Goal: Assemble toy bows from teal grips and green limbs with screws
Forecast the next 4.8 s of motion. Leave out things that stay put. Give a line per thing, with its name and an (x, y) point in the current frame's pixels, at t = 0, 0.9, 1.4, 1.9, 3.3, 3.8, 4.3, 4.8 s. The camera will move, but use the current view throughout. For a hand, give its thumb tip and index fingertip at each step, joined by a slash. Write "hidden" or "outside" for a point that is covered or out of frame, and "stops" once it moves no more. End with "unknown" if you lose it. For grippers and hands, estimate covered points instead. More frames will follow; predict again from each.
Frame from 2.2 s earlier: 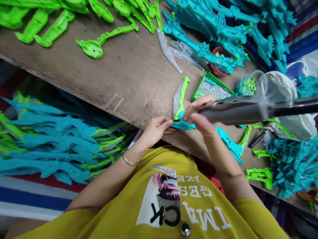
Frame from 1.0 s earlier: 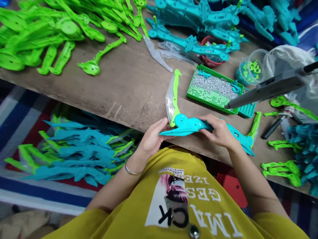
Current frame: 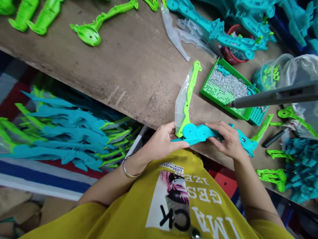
teal toy bow with green limbs: (218, 133) (221, 134) (218, 131) (214, 125) (218, 125) (213, 123) (214, 123) (211, 120)
left hand: (191, 145)/(188, 131) (185, 149)/(191, 140) (181, 138)/(183, 119) (180, 117)/(172, 105) (225, 99)/(226, 99) (231, 129)/(229, 133) (224, 134)/(231, 136) (223, 133)/(227, 117)
right hand: (208, 137)/(204, 125) (213, 139)/(209, 127) (205, 134)/(201, 122) (216, 122)/(213, 118) (259, 128)/(255, 126) (246, 134)/(242, 133) (243, 134)/(239, 133) (249, 128)/(259, 120)

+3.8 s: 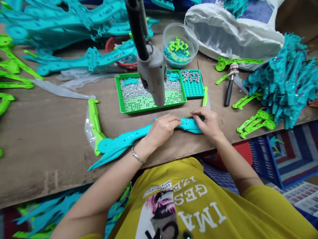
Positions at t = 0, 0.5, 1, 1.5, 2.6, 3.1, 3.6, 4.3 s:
grey electric screwdriver: (153, 74) (153, 74) (153, 74) (164, 55) (180, 71) (194, 100) (188, 99) (194, 104)
left hand: (177, 121)/(182, 124) (175, 130)/(184, 125) (176, 129)/(167, 114) (174, 126)/(168, 114) (182, 135)/(186, 126) (181, 135)/(185, 126) (182, 135)/(186, 127) (171, 124)/(169, 125)
right hand: (194, 114)/(191, 115) (193, 116)/(189, 117) (182, 112)/(182, 100) (152, 86)/(156, 65) (164, 80)/(170, 80) (174, 111)/(178, 101) (167, 112)/(173, 104) (172, 114)/(177, 102)

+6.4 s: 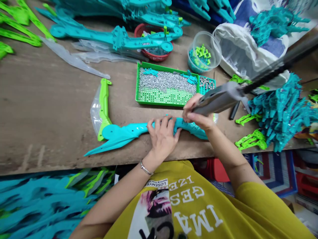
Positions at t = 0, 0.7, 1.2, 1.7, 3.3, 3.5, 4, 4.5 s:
grey electric screwdriver: (217, 101) (217, 83) (240, 109) (219, 111) (222, 83) (239, 84) (245, 116) (226, 110)
right hand: (191, 109)/(191, 99) (196, 85)/(197, 84) (203, 113)/(207, 104) (187, 119)/(190, 115) (200, 85)/(201, 85) (211, 86)/(208, 89) (209, 119)/(213, 111) (200, 124)/(199, 115)

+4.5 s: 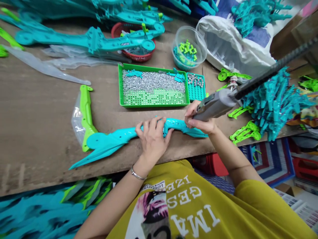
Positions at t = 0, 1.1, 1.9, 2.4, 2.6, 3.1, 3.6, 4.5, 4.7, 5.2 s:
teal toy bow with green limbs: (156, 127) (154, 129) (153, 129) (153, 129) (155, 129) (169, 125) (170, 128) (170, 125) stops
grey electric screwdriver: (214, 107) (239, 82) (224, 102) (210, 79) (208, 78) (229, 83) (189, 103) (186, 76) (185, 74) (215, 121)
left hand: (171, 128)/(166, 119) (188, 139)/(179, 121) (185, 136)/(180, 122) (157, 144)/(144, 119) (158, 141)/(148, 119) (173, 139)/(165, 120) stops
right hand: (188, 123)/(187, 114) (206, 91)/(203, 93) (197, 119)/(194, 110) (189, 81)/(189, 84) (187, 81)/(188, 85) (195, 92)/(196, 84) (161, 115)/(163, 112) (163, 79)/(167, 77) (161, 78)/(165, 74) (182, 130)/(184, 119)

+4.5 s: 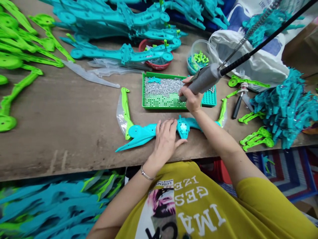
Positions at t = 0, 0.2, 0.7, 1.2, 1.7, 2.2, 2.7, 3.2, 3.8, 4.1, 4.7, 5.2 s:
grey electric screwdriver: (201, 82) (200, 80) (228, 121) (212, 101) (198, 84) (189, 83) (205, 100) (198, 98) (215, 102) (217, 103) (211, 105) (189, 107)
left hand: (184, 138)/(178, 121) (184, 138)/(178, 120) (184, 138)/(179, 121) (182, 137)/(179, 121) (174, 136)/(166, 119) (157, 135)/(152, 123) (164, 132)/(159, 120) (166, 132)/(159, 120) (171, 123)/(171, 123) (170, 122)/(169, 124) (170, 128)/(166, 116) (161, 134)/(154, 125)
right hand: (181, 85)/(184, 83) (180, 84)/(182, 80) (197, 129)/(199, 119) unknown

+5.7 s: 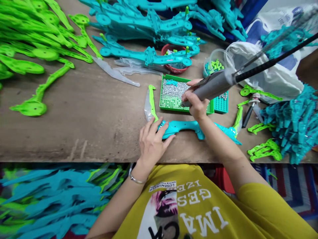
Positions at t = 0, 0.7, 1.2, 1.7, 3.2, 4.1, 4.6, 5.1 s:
grey electric screwdriver: (211, 87) (219, 86) (210, 108) hidden (202, 77) (169, 102) (219, 89) (213, 90)
left hand: (173, 134)/(169, 124) (172, 134)/(169, 123) (172, 134)/(169, 123) (172, 133)/(169, 123) (161, 139)/(149, 132) (159, 139)/(153, 138) (160, 139)/(153, 133) (170, 134)/(171, 122)
right hand: (187, 91)/(189, 86) (186, 97)/(189, 89) (179, 117)/(181, 108) unknown

